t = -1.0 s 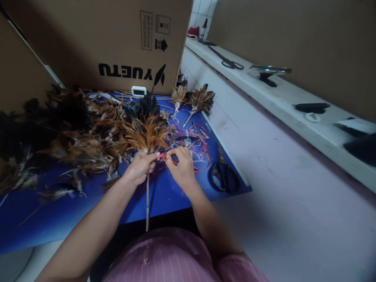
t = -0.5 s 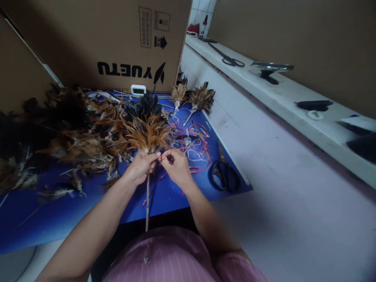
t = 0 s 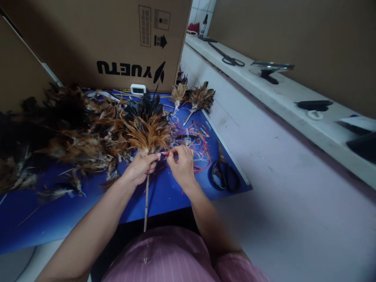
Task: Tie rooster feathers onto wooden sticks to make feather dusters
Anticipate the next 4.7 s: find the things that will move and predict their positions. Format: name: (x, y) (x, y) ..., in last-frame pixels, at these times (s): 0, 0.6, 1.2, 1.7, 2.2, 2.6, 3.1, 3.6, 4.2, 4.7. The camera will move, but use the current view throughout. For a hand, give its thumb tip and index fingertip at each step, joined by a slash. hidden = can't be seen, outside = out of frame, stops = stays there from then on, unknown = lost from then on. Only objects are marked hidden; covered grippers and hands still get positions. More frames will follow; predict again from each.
feather duster with wooden stick: (149, 140) (150, 140) (151, 140) (150, 140) (145, 137) (142, 133) (137, 130) (138, 131) (146, 134) (153, 136)
red plastic string: (165, 154) (163, 156) (165, 155) (165, 154) (179, 147) (173, 149) (167, 145) (167, 144) (170, 151) (165, 154)
left hand: (164, 154)/(158, 158) (165, 154)/(158, 157) (165, 156)/(158, 158) (164, 156)/(158, 159) (159, 152)/(155, 155) (155, 150)/(152, 152) (152, 146)/(146, 149) (152, 147)/(147, 150) (158, 150)/(156, 153) (166, 155)/(162, 158)
right hand: (173, 153)/(170, 155) (166, 154)/(166, 157) (170, 153)/(169, 155) (171, 151)/(170, 154) (195, 142)/(192, 143) (179, 150)/(173, 149) (169, 140)/(167, 143) (168, 141)/(167, 143) (175, 148)/(173, 150) (166, 156)/(169, 157)

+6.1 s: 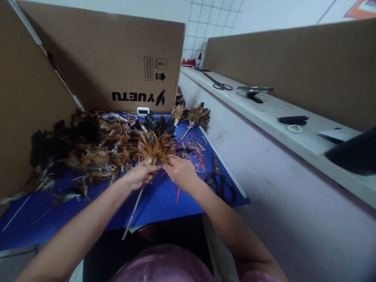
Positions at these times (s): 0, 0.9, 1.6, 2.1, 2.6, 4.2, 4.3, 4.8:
feather duster with wooden stick: (154, 150) hidden (161, 165) (167, 188) hidden (106, 177) (105, 173) (104, 151)
red plastic string: (164, 166) (174, 173) (171, 154) (163, 158) (169, 167) (167, 133) (169, 121) (144, 167)
right hand: (165, 167)/(165, 168) (183, 180)/(182, 183) (182, 159)/(180, 162) (168, 155)/(168, 156) (164, 166)/(164, 168) (163, 129)/(160, 131) (172, 123)/(169, 127) (140, 169)/(132, 157)

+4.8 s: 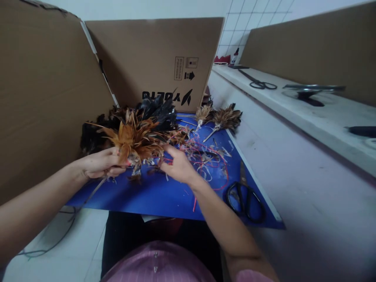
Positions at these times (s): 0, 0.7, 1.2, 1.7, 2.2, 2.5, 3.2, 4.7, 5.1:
feather duster with wooden stick: (133, 141) (145, 143) (155, 143) (163, 146) (165, 158) (169, 170) (153, 134) hidden (133, 134)
red plastic string: (164, 161) (148, 165) (153, 162) (163, 161) (183, 152) (184, 143) (167, 158) (197, 160) (197, 160)
left hand: (131, 164)/(119, 164) (144, 161)/(133, 162) (143, 155)/(146, 157) (148, 148)/(149, 148) (151, 151)/(153, 151) (153, 158)/(167, 156) (150, 152)/(139, 157) unknown
right hand: (161, 163)/(154, 150) (151, 167)/(144, 166) (157, 164)/(152, 166) (169, 162)/(166, 166) (192, 154)/(190, 158) (190, 138)/(188, 141) (176, 150)/(176, 151) (197, 127)/(194, 125) (144, 159)/(140, 148)

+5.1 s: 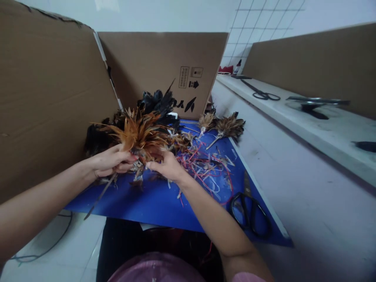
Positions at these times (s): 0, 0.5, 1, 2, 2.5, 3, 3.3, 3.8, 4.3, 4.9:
feather duster with wooden stick: (139, 139) (145, 143) (154, 144) (168, 142) (176, 139) (176, 140) (176, 141) (174, 141) (173, 141) (179, 138)
left hand: (138, 159)/(129, 161) (144, 163)/(132, 163) (149, 165)/(144, 163) (156, 155)/(157, 153) (165, 150)/(164, 149) (166, 152)/(163, 149) (170, 156)/(168, 151) (169, 148)/(169, 150) (165, 151)/(166, 149) (172, 146)/(170, 141)
right hand: (148, 165)/(145, 153) (148, 159)/(146, 161) (151, 157)/(161, 167) (164, 153)/(164, 164) (171, 147)/(166, 153) (170, 147)/(165, 154) (172, 146)/(167, 153) (172, 146)/(168, 151) unknown

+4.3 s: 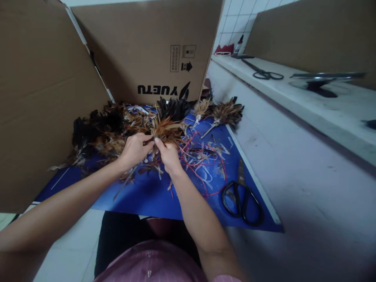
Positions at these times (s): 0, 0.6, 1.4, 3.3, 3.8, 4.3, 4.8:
feather duster with wooden stick: (161, 131) (165, 128) (166, 127) (154, 140) (157, 144) stops
red plastic string: (196, 158) (196, 158) (196, 158) (152, 154) (158, 158) (161, 159) (164, 159)
left hand: (153, 142)/(154, 140) (157, 136)/(156, 131) (167, 146)/(159, 149) (150, 144)/(150, 150) (153, 153)/(155, 155) (154, 154)/(156, 155) (157, 158)/(159, 158)

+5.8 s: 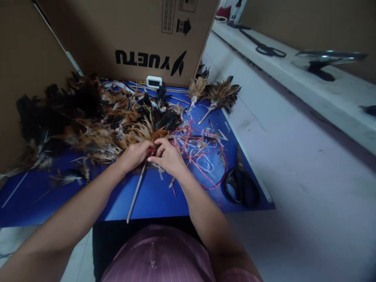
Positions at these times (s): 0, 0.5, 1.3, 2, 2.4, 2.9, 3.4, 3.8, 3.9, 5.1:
red plastic string: (152, 151) (153, 150) (150, 153) (149, 147) stops
left hand: (150, 150)/(153, 150) (152, 151)/(154, 151) (151, 150)/(149, 150) (147, 150)/(150, 151) (144, 152)/(150, 153) (142, 153)/(147, 153) (140, 149)/(145, 148) (142, 149)/(148, 148) stops
right hand: (150, 158)/(154, 147) (156, 150)/(156, 152) (157, 147)/(154, 146) (153, 146)/(148, 144) stops

